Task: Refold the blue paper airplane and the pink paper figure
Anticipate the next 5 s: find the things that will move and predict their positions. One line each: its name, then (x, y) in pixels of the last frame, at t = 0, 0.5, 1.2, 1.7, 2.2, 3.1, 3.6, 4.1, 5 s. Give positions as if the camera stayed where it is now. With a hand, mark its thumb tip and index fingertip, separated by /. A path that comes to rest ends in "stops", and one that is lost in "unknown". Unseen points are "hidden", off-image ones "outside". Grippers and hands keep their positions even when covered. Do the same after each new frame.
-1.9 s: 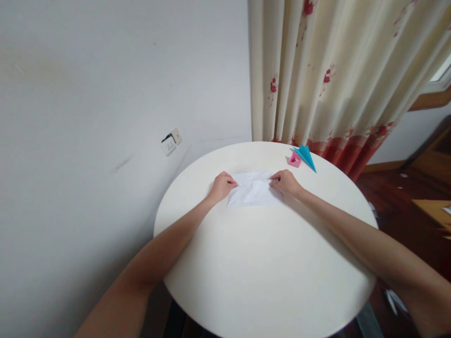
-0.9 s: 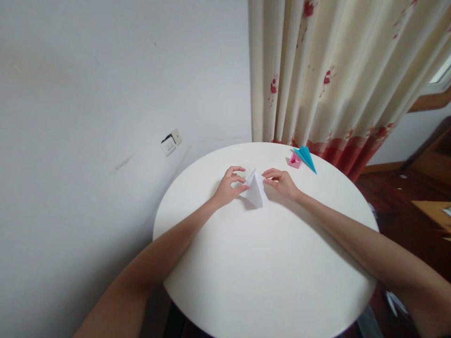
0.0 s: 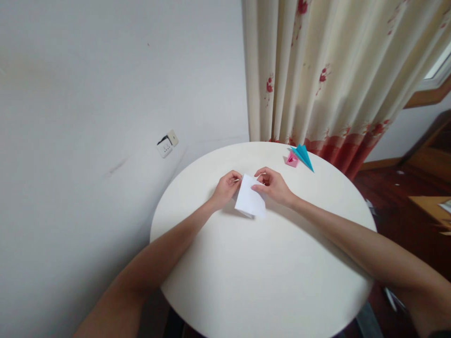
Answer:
white paper sheet: (249, 196) (248, 197) (250, 196) (250, 198) (249, 205) (247, 196) (251, 190) (258, 183) (257, 197)
left hand: (246, 181)/(241, 182) (250, 187)/(250, 187) (243, 177)/(251, 187) (249, 192)/(252, 188) (252, 189)/(247, 194) (248, 184)/(246, 192) (249, 185)/(249, 191) (253, 194)/(251, 200) (251, 187)/(249, 190)
right hand: (252, 188)/(256, 178) (252, 186)/(256, 179) (255, 183)/(256, 178) (253, 189)/(255, 189) (250, 193)/(257, 197) (252, 187)/(258, 192) (255, 184)/(255, 185) (261, 175)/(261, 178) (263, 171)/(265, 177)

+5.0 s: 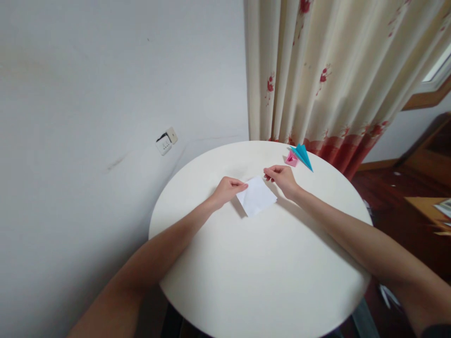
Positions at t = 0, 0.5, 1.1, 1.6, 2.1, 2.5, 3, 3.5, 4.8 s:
white paper sheet: (256, 195) (250, 186) (248, 178) (248, 181) (248, 186) (248, 190) (246, 193) stops
right hand: (262, 170)/(265, 176) (257, 184)/(262, 185) (249, 188)/(252, 192) (256, 180)/(257, 184) (252, 188)/(253, 189) (252, 188)/(255, 190) (250, 189)/(256, 193) stops

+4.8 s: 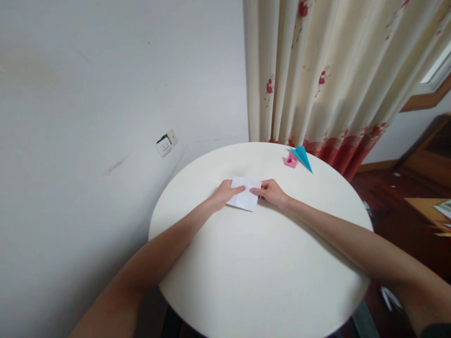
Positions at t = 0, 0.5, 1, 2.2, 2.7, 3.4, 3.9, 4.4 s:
white paper sheet: (245, 193) (245, 194) (247, 183) (245, 196) stops
left hand: (249, 187)/(248, 187) (250, 188)/(248, 187) (249, 186)/(249, 185) (248, 183)/(247, 188) (246, 181)/(244, 188) (243, 177)/(246, 186) (242, 178)/(246, 185) (250, 187)/(247, 186)
right hand: (250, 190)/(255, 196) (258, 175)/(261, 186) (254, 183)/(261, 190) (251, 187)/(256, 196) (250, 191)/(258, 200) (255, 180)/(260, 194) (255, 182)/(261, 194) (252, 187)/(261, 194)

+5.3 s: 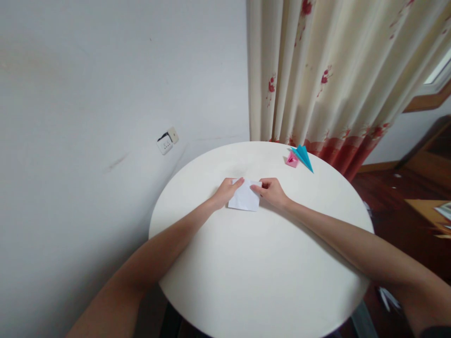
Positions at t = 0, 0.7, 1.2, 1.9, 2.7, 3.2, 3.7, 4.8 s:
white paper sheet: (244, 195) (248, 191) (252, 180) (254, 177) (247, 172) (250, 175) (245, 192) (246, 187)
left hand: (246, 178)/(246, 189) (248, 183)/(249, 188) (248, 185)/(246, 186) (246, 179)/(243, 188) (248, 179)/(247, 187) (243, 176)/(244, 182) (243, 197)/(245, 196) (245, 180)/(248, 182)
right hand: (251, 186)/(261, 194) (251, 187)/(252, 191) (254, 183)/(256, 185) (248, 189)/(252, 186) (260, 173)/(260, 183) (255, 181)/(260, 187) (251, 192)/(260, 196) (259, 180)/(259, 177)

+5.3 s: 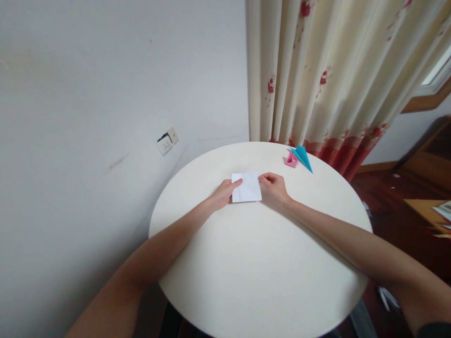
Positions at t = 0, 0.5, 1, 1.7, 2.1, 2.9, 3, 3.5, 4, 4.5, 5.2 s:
left hand: (245, 180)/(248, 183) (244, 178)/(247, 182) (240, 175)/(247, 180) (251, 186)/(249, 183) (250, 183)/(249, 183) (249, 183)/(248, 183) (247, 180)/(246, 182) (246, 180)/(245, 182) (234, 170)/(235, 172) (241, 174)/(247, 182) (246, 181)/(250, 184)
right hand: (260, 178)/(259, 181) (255, 183)/(253, 183) (256, 187)/(246, 185) (250, 187)/(250, 183) (251, 186)/(250, 186) (251, 185)/(252, 188) (252, 182)/(258, 190) (250, 185)/(251, 191) (249, 191)/(250, 194) (251, 186)/(251, 189) (253, 183)/(253, 187)

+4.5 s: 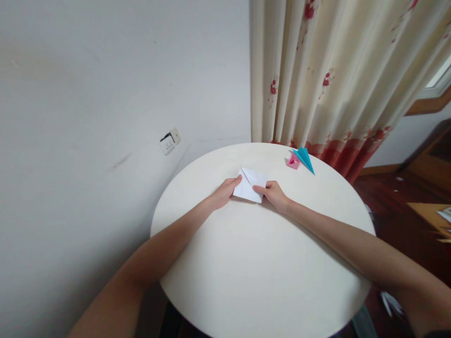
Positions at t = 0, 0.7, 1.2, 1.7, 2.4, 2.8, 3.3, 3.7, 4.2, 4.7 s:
left hand: (243, 175)/(248, 183) (247, 182)/(252, 185) (253, 187)/(251, 186) (245, 178)/(245, 183) (254, 190)/(251, 191) (251, 183)/(249, 189) (244, 178)/(243, 181) stops
right hand: (253, 188)/(253, 190) (255, 184)/(254, 188) (251, 187)/(252, 191) (250, 198)/(248, 193) (254, 187)/(255, 189) (254, 187)/(254, 188) (250, 196)/(250, 188) (258, 183)/(259, 172) (262, 180)/(262, 171) (264, 180)/(263, 170)

